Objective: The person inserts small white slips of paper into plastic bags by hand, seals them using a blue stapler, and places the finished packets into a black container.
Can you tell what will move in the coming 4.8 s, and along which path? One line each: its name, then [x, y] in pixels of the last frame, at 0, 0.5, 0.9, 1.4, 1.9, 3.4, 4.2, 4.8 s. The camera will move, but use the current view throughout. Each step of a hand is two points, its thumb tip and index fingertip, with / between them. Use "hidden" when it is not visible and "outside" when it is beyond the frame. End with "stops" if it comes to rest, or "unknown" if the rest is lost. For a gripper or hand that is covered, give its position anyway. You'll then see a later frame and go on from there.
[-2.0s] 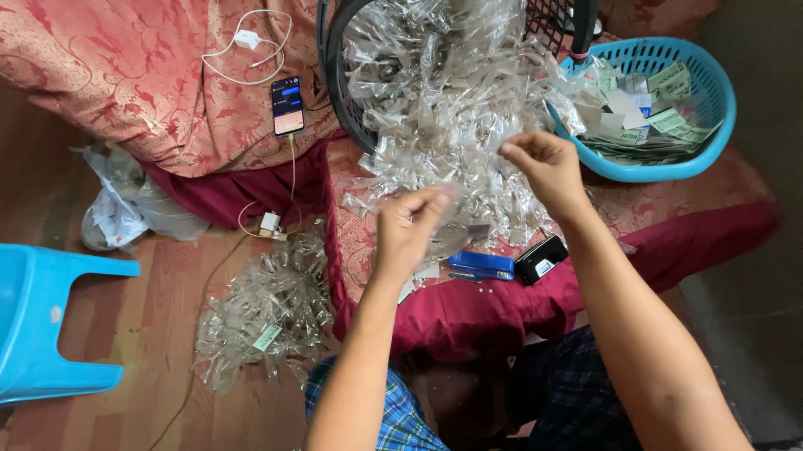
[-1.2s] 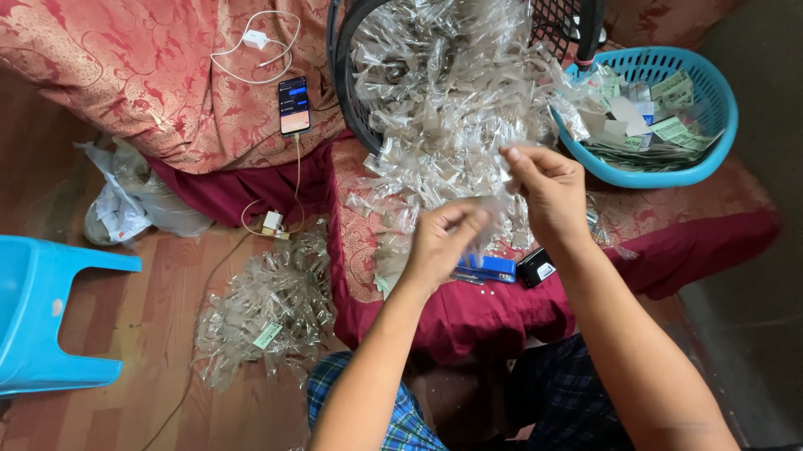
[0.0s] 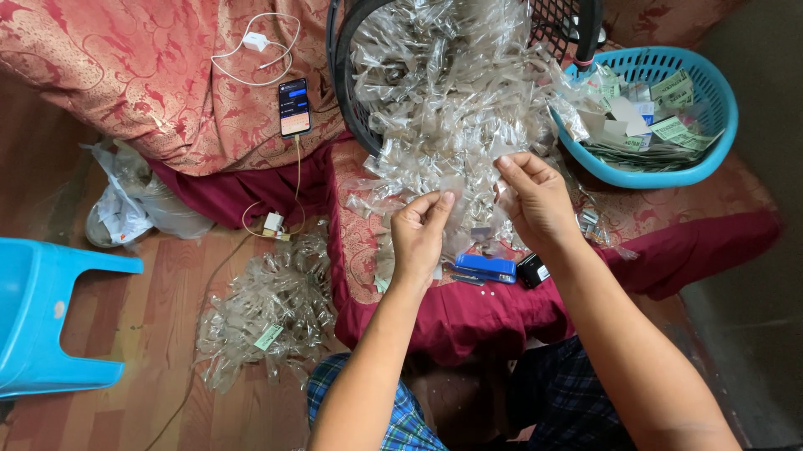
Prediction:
bunch of clear plastic bags: [474, 207] [474, 207] [474, 207] [474, 207] [474, 207] [459, 217] [416, 233] [471, 204]
left hand: [449, 195]/[456, 195] [450, 194]/[458, 195] [450, 193]/[458, 195] [449, 195]/[456, 196] [448, 194]/[456, 196] [458, 190]/[473, 200] [377, 191]/[384, 189] [482, 214]/[483, 218]
right hand: [502, 161]/[501, 165] [499, 161]/[499, 166] [496, 160]/[496, 166] [498, 160]/[496, 166] [497, 160]/[496, 165] [465, 183]/[464, 180] [478, 194]/[477, 177] [489, 164]/[484, 136]

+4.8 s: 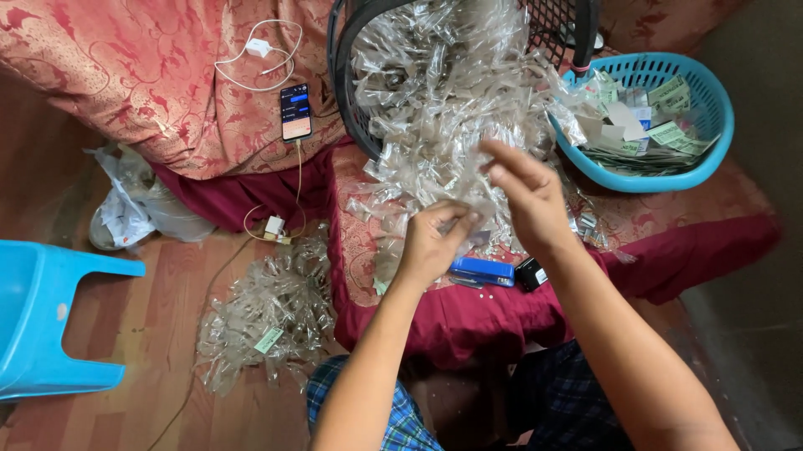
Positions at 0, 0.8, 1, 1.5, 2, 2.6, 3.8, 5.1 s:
blue stapler: [483, 272] [483, 272] [483, 272] [483, 272] [483, 272] [483, 272] [483, 272] [433, 159]
bunch of clear plastic bags: [469, 207] [459, 215] [462, 232] [465, 228] [519, 201] [436, 223] [440, 204] [446, 225]
left hand: [480, 217]/[482, 221] [442, 195]/[452, 196] [449, 200]/[461, 196] [453, 200]/[469, 208] [476, 238]/[471, 215] [403, 189]/[402, 185] [424, 189]/[419, 213] [428, 196]/[426, 214]
right hand: [488, 168]/[483, 140] [478, 176]/[476, 173] [449, 198]/[466, 157] [462, 183]/[459, 183] [553, 134]/[550, 131] [455, 178]/[459, 172] [436, 183]/[444, 174] [461, 110]/[445, 153]

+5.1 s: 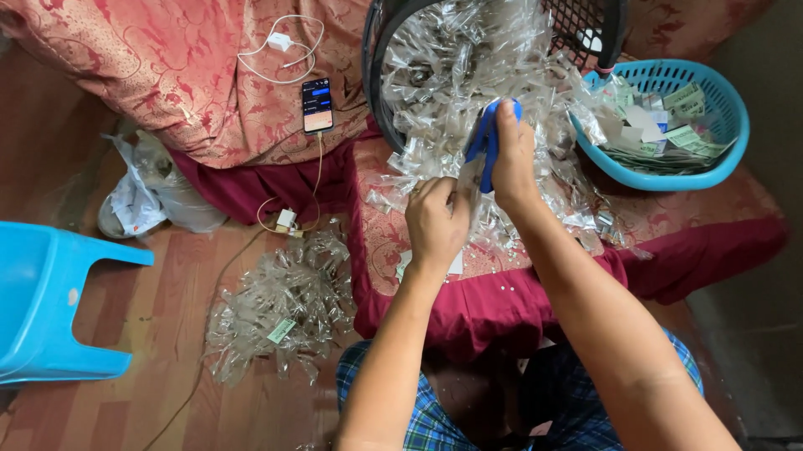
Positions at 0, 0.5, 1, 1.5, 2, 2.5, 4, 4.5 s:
blue stapler: [486, 142] [492, 141] [517, 111] [488, 259] stops
black hole punch: [572, 255] [572, 255] [572, 255] [572, 255] [571, 271] [569, 232] [565, 263] [584, 243]
bunch of clear plastic bags: [481, 213] [484, 218] [459, 203] [420, 196] [438, 206] [469, 228] [361, 184] hidden
left hand: [464, 183]/[461, 202] [472, 188]/[470, 202] [443, 173]/[446, 181] [410, 172]/[407, 190] [427, 171]/[428, 183] [471, 187]/[470, 187] [316, 162]/[291, 163] [305, 189]/[287, 174]
right hand: [504, 99]/[481, 142] [520, 85]/[496, 133] [558, 59]/[514, 97] [477, 246]/[489, 231] [585, 272]/[570, 258] [557, 228]/[571, 174] [550, 262]/[547, 238] [482, 203]/[491, 195]

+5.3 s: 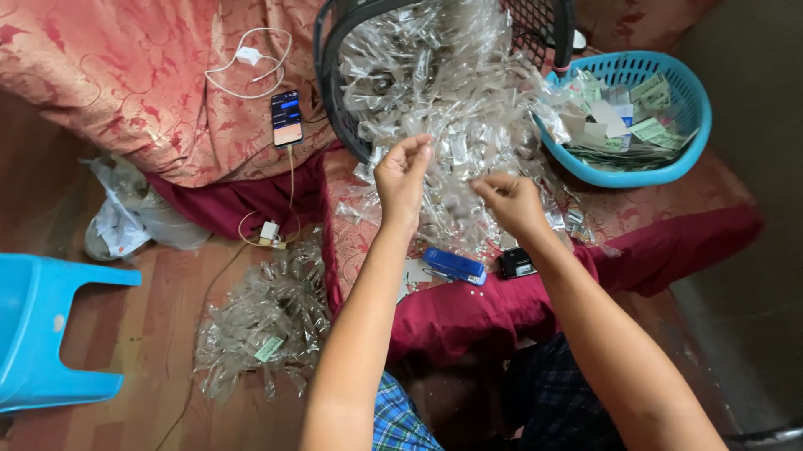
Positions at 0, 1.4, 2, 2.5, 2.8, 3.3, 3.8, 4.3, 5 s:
bunch of clear plastic bags: [439, 175] [444, 201] [412, 220] [430, 183] [456, 198] [446, 217] [445, 210] [401, 194] [432, 186]
left hand: [429, 148]/[428, 136] [453, 197]/[439, 175] [416, 191]/[421, 196] [434, 200]/[437, 204] [450, 206]/[455, 208] [441, 193]/[447, 195] [451, 191]/[458, 195] [398, 182]/[405, 188] [430, 191]/[435, 196]
right hand: [469, 184]/[469, 182] [449, 176]/[448, 177] [457, 204]/[462, 202] [457, 177]/[449, 185] [462, 156]/[462, 151] [429, 177]/[431, 166] [438, 170]/[437, 176] [440, 229]/[436, 226] [447, 175]/[442, 177]

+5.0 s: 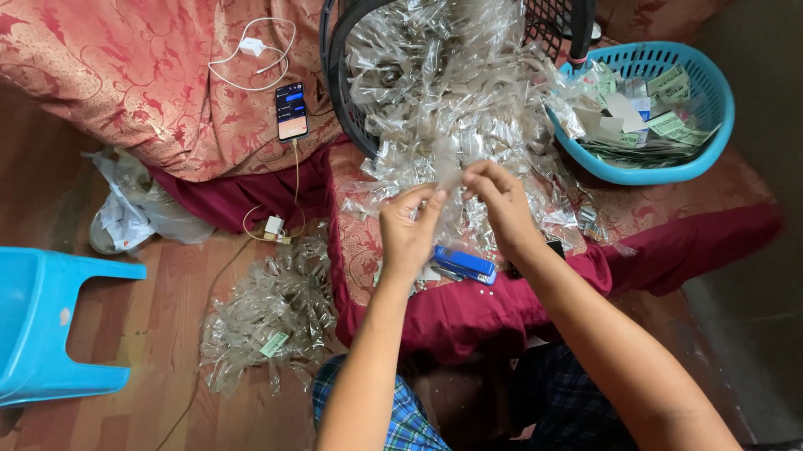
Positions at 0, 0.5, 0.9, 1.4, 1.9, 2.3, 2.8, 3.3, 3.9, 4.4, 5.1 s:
bunch of clear plastic bags: [447, 185] [455, 213] [463, 218] [451, 207] [425, 205] [435, 195] [468, 208] [465, 236] [508, 203] [510, 207] [503, 215]
left hand: [446, 191]/[450, 196] [440, 192]/[448, 193] [457, 192]/[465, 195] [455, 186]/[463, 198] [426, 187]/[431, 197] [439, 184]/[443, 193] [458, 198]/[464, 201] [463, 197]/[469, 196] [393, 260]/[382, 250] [404, 277]/[399, 269] [400, 288]/[402, 251]
right hand: [463, 174]/[457, 176] [458, 180]/[461, 177] [447, 170]/[449, 168] [472, 160]/[466, 173] [461, 204]/[463, 186] [454, 218]/[438, 216] [493, 161]/[483, 153] [455, 180]/[454, 177] [502, 152]/[498, 148] [506, 156]/[504, 152] [496, 164]/[493, 162]

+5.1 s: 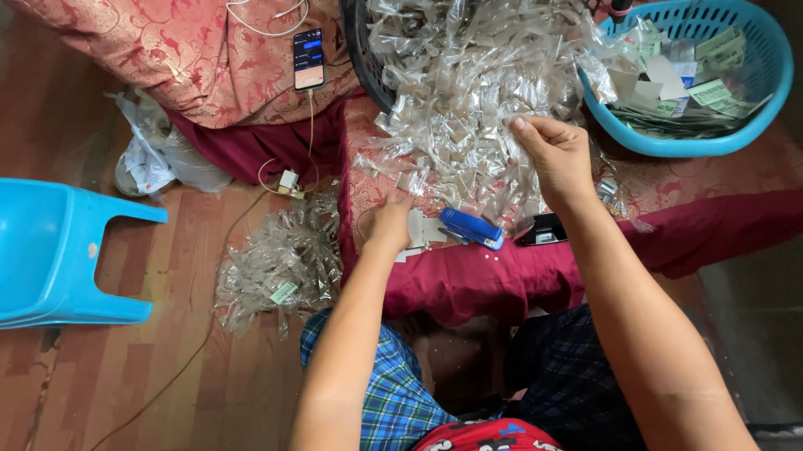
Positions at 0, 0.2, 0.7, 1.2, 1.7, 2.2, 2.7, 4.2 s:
blue stapler: [472, 228] [472, 228] [472, 228] [472, 228] [472, 228] [472, 228] [472, 228] [522, 138]
bunch of clear plastic bags: [517, 173] [520, 172] [521, 172] [523, 170] [469, 205] [466, 203] [458, 199] [494, 215]
white and green paper slip: [410, 229] [412, 229] [411, 206] [450, 174] [444, 147] [446, 150] [453, 152] [494, 176]
left hand: [408, 246]/[413, 209] [403, 244]/[413, 214] [414, 216]/[418, 200] [445, 186]/[447, 176] [437, 154]/[439, 146] [457, 161]/[444, 149] [465, 160]/[455, 189] [496, 187]/[482, 207]
right hand: [516, 118]/[512, 116] [518, 117]/[515, 116] [519, 114]/[515, 112] [525, 114]/[522, 112] [461, 157]/[504, 98] [453, 154]/[461, 132] [465, 151]/[466, 160] [558, 98]/[520, 134]

